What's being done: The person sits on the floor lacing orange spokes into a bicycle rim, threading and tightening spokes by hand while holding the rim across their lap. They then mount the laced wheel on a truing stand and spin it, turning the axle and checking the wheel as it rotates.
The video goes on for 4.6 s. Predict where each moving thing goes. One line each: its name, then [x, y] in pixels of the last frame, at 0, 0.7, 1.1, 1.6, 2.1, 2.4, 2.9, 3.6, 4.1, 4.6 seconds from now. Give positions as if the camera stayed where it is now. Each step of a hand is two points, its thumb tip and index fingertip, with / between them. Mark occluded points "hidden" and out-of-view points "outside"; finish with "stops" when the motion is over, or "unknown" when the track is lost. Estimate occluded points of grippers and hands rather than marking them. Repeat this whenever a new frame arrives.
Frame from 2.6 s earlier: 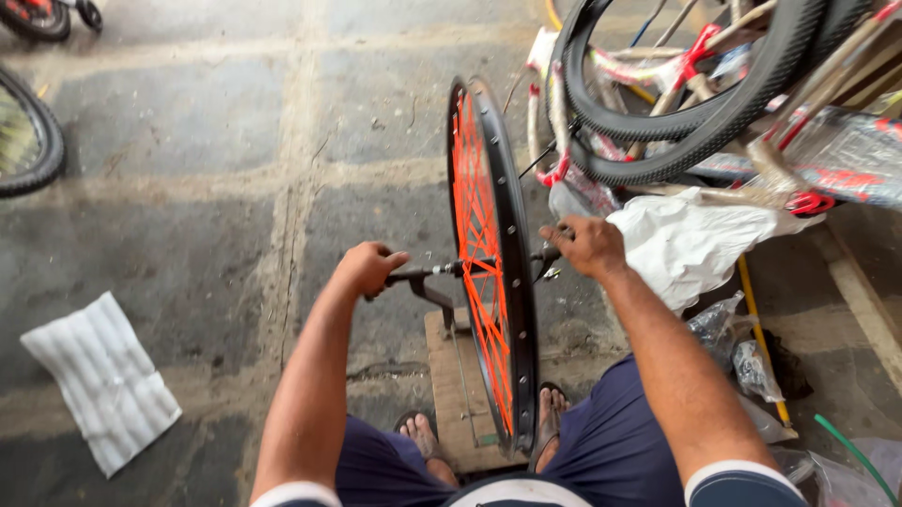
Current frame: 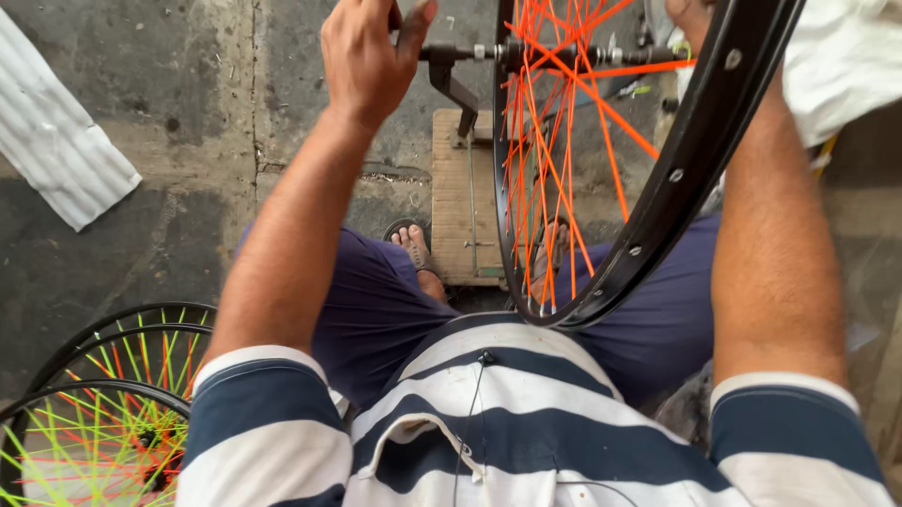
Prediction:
black bicycle wheel with orange spokes: [606, 63] [586, 54] [578, 48] [576, 41] [570, 36] [568, 38] [570, 34] [567, 50] [557, 55] [569, 53]
metal truing stand with wooden base: [472, 162] [473, 153] [475, 151] [468, 150] [469, 148] [470, 148] [467, 142] [478, 151] [492, 154] [486, 155]
left hand: [432, 12]/[399, 6] [435, 11]/outside outside outside outside outside outside outside [437, 1]/outside outside

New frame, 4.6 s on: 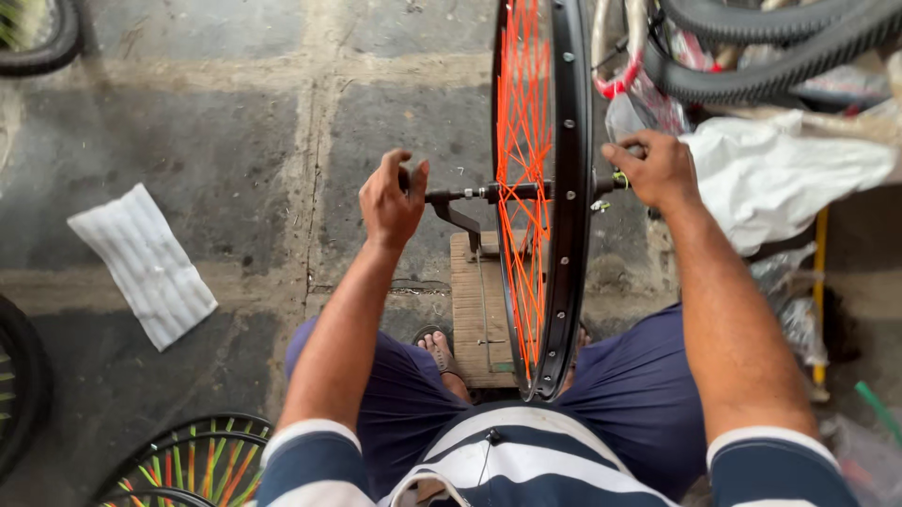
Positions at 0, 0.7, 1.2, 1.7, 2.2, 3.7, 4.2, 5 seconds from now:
black bicycle wheel with orange spokes: [540, 190] [550, 184] [547, 192] [543, 195] [548, 192] [535, 199] [539, 239] [506, 197]
metal truing stand with wooden base: [485, 270] [480, 279] [484, 280] [488, 279] [489, 284] [481, 285] [492, 294] [507, 293]
left hand: [431, 160]/[410, 150] [465, 154]/[439, 128] [505, 333]/[530, 333] [527, 408]/[514, 369] [539, 400]/[524, 388] [541, 383]/[532, 372] [510, 376]/[506, 359] [456, 217]/[424, 208]
right hand: [600, 146]/[619, 141] [616, 144]/[632, 143] [621, 144]/[636, 143] [622, 149]/[635, 147] [623, 149]/[635, 146] [611, 148]/[630, 132] [631, 177]/[673, 135] [609, 156]/[655, 158]

